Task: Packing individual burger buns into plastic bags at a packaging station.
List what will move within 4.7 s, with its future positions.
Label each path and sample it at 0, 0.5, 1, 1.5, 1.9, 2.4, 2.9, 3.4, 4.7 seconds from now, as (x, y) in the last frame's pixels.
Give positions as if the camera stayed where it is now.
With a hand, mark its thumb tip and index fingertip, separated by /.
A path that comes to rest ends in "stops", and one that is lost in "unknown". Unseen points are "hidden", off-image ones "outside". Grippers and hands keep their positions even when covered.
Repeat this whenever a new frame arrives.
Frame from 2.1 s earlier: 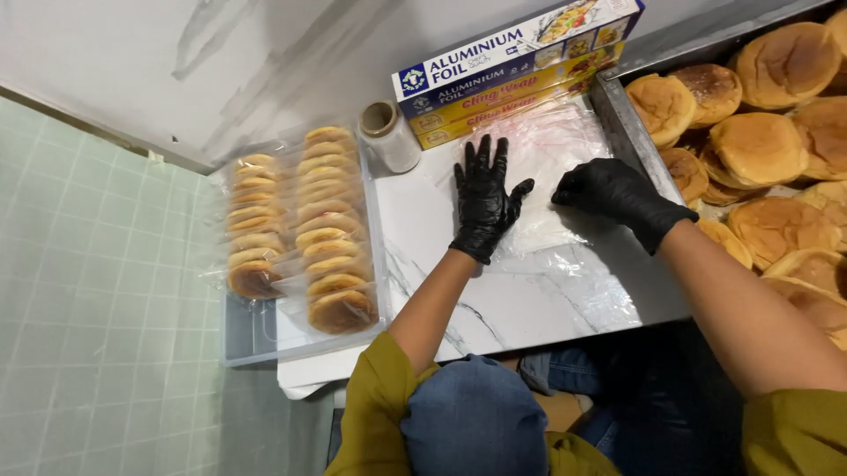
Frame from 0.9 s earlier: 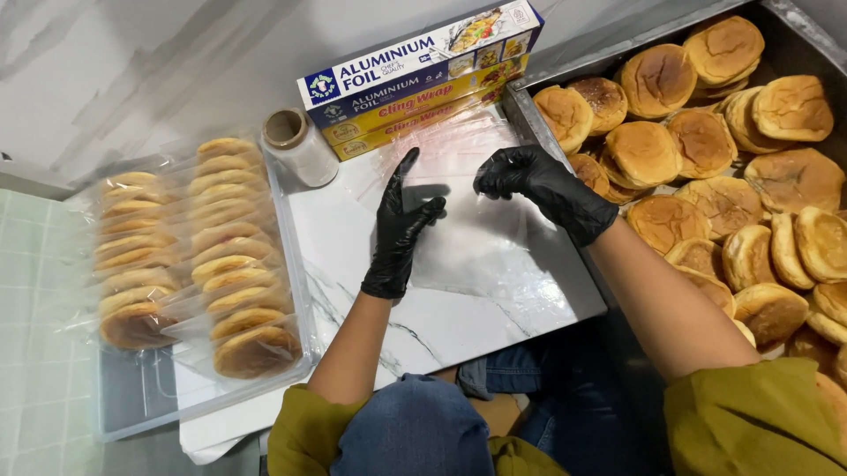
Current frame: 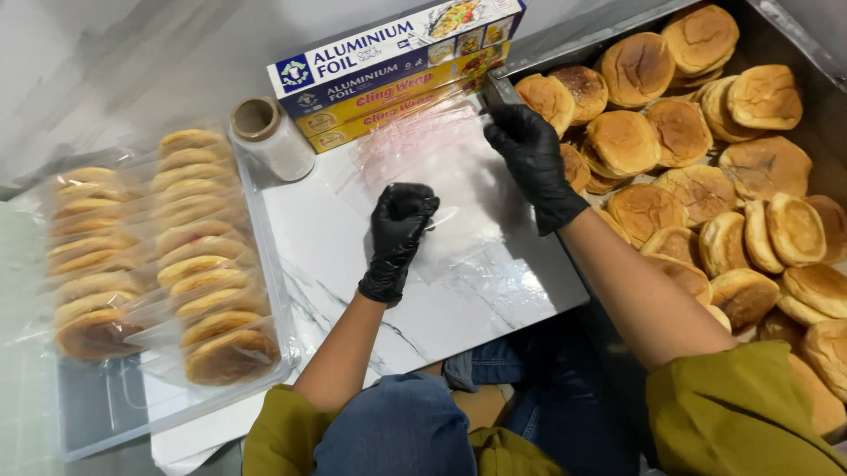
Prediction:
clear plastic zip bag: (463, 205) (424, 161) (428, 182) (452, 214) (455, 218) (451, 214) (455, 207) (448, 239) (458, 237)
left hand: (443, 197)/(422, 183) (404, 241)/(415, 169) (386, 176)/(389, 155) (424, 193)/(413, 167) (417, 204)/(417, 178) (418, 202)/(417, 184) (430, 195)/(409, 160) (383, 189)/(410, 154) (405, 201)/(402, 200)
right hand: (482, 128)/(491, 110) (417, 211)/(428, 136) (457, 178)/(431, 151) (455, 160)/(453, 149) (455, 147)/(465, 143) (470, 152)/(474, 157) (475, 131)/(478, 132) (474, 129)/(470, 131) (479, 145)/(475, 135)

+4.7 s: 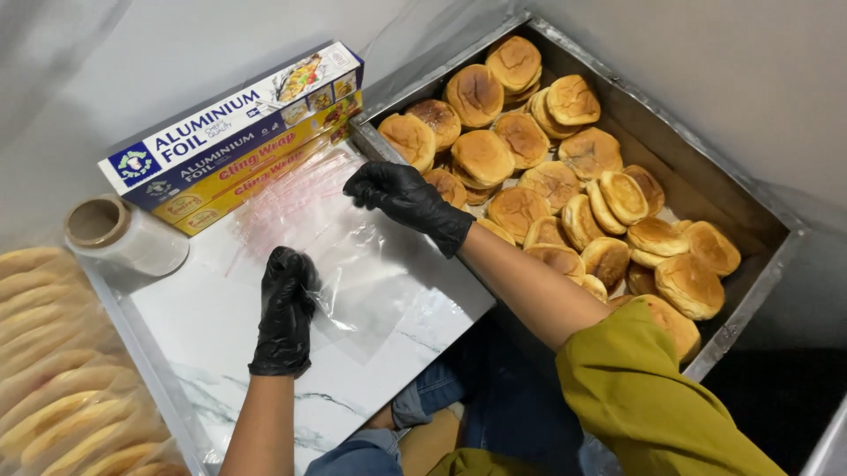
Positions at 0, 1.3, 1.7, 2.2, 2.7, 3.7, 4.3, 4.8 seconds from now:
clear plastic zip bag: (360, 280) (366, 285) (369, 287) (370, 284) (372, 286) (375, 302) (373, 311) (374, 311)
golden burger bun: (623, 196) (636, 177) (640, 171) (613, 159) (594, 174) (347, 242) (341, 256) (342, 259)
left hand: (297, 260)/(295, 260) (299, 322)/(291, 312) (285, 337)/(278, 325) (309, 274)/(302, 257) (309, 274)/(303, 253) (348, 267)/(342, 258) stops
right hand: (353, 191)/(347, 183) (646, 179)/(617, 175) (661, 185)/(649, 131) (621, 170)/(628, 143) (612, 158)/(609, 161) (356, 229)/(359, 203) (346, 304)/(313, 258) (346, 314)/(311, 256)

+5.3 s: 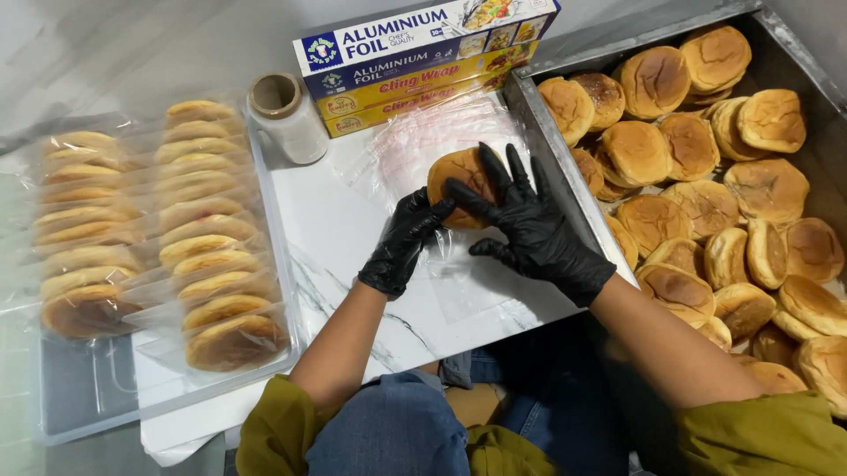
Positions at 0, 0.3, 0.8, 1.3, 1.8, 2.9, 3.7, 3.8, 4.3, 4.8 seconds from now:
golden burger bun: (466, 188) (466, 186) (468, 186) (481, 203) (479, 200) (472, 192) (466, 192) (464, 189) (473, 206) (475, 219)
left hand: (457, 203)/(451, 198) (457, 201)/(453, 195) (455, 207)/(450, 200) (472, 221)/(466, 208) (464, 214)/(460, 205) (448, 195)/(451, 198) (435, 193)/(439, 184) (427, 196)/(436, 194) (445, 199)/(454, 203) (448, 203)/(454, 210)
right hand: (462, 251)/(452, 182) (478, 221)/(490, 141) (480, 216)/(495, 138) (488, 203)/(505, 134) (489, 204)/(506, 132) (467, 219)/(479, 141) (462, 247)/(465, 159) (453, 281)/(435, 198) (463, 247)/(458, 172) (481, 214)/(489, 148)

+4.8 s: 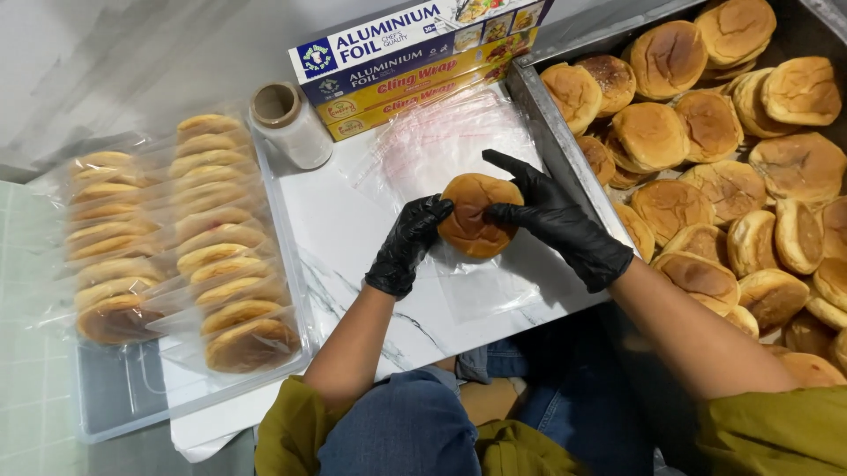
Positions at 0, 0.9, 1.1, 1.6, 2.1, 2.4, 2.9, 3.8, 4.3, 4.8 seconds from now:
clear plastic zip bag: (484, 267) (495, 267) (491, 271) (486, 268) (490, 257) (489, 255) (490, 253) (491, 249) (490, 244) (483, 241)
golden burger bun: (479, 216) (536, 140) (530, 143) (504, 173) (500, 198) (497, 209) (489, 227) (489, 220) (489, 226) (481, 233)
left hand: (452, 201)/(459, 207) (474, 231)/(470, 194) (474, 233)/(471, 218) (459, 217)/(465, 218) (448, 208)/(449, 184) (449, 204)/(450, 193) (446, 197)/(442, 179) (475, 210)/(459, 164) stops
right hand: (483, 211)/(489, 144) (553, 128)/(560, 101) (543, 131)/(553, 96) (518, 165)/(523, 120) (510, 172)/(505, 142) (510, 171)/(497, 150) (488, 216)/(474, 181) (489, 206)/(494, 172) (481, 204)/(485, 178) (486, 197)/(487, 185)

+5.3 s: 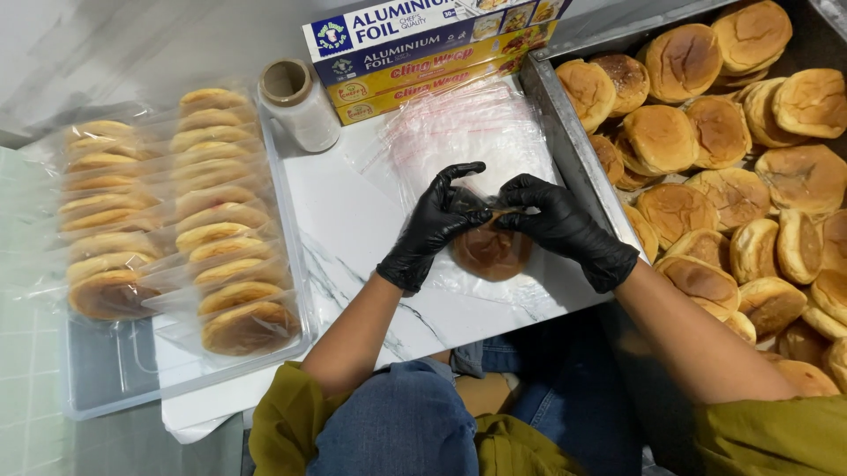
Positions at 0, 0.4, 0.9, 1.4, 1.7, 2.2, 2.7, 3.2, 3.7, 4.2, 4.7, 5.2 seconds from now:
clear plastic zip bag: (492, 238) (492, 224) (487, 216) (477, 209) (480, 210) (474, 213) (485, 194) (496, 171) (494, 167) (490, 172) (489, 183) (489, 183)
golden burger bun: (492, 241) (488, 232) (484, 227) (476, 212) (479, 214) (474, 225) (487, 208) (489, 185) (493, 183) (488, 191) (488, 201) (488, 198)
left hand: (491, 218)/(478, 165) (487, 208)/(469, 157) (482, 207)/(463, 152) (468, 190)/(444, 146) (470, 195)/(448, 152) (457, 175)/(448, 156) (435, 164)/(437, 144) (448, 182)/(452, 175) (453, 196)/(453, 173) (457, 194)/(457, 171) (462, 190)/(458, 170) (460, 183)/(468, 161)
right hand: (493, 220)/(493, 203) (528, 168)/(538, 125) (551, 151)/(560, 103) (530, 158)/(515, 145) (524, 170)/(521, 168) (511, 175)/(514, 166) (492, 192)/(506, 148) (500, 161)/(516, 151) (507, 172)/(521, 171) (494, 169)/(508, 168) (522, 151)/(518, 147) (539, 149)/(538, 147)

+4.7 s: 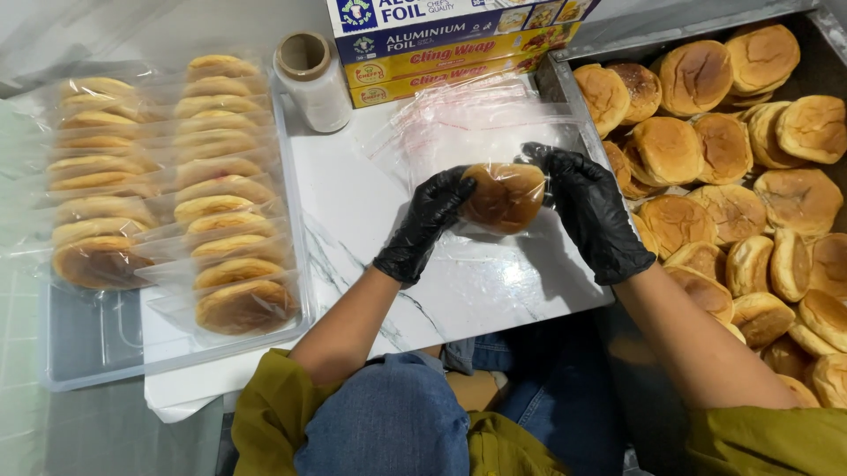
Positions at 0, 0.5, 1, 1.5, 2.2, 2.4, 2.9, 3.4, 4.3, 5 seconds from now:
clear plastic zip bag: (506, 178) (506, 178) (509, 181) (523, 164) (508, 145) (509, 152) (520, 158) (539, 143) (503, 179) (498, 186)
golden burger bun: (503, 197) (503, 194) (505, 199) (518, 182) (507, 164) (506, 172) (513, 178) (528, 166) (497, 195) (497, 202)
left hand: (478, 183)/(475, 163) (482, 175)/(490, 154) (485, 175)/(489, 153) (477, 190)/(488, 181) (473, 183)/(479, 169) (464, 182)/(473, 168) (466, 175)/(470, 161) (472, 187)/(467, 181) (472, 155)/(479, 141) (450, 161)/(433, 121)
right hand: (542, 150)/(537, 145) (556, 150)/(555, 147) (507, 183)/(514, 164) (534, 165)/(536, 154) (517, 178)/(524, 162) (539, 157)/(539, 150) (542, 131)/(542, 129) (574, 133)/(567, 127) (535, 152)/(530, 150) (555, 151)/(562, 142)

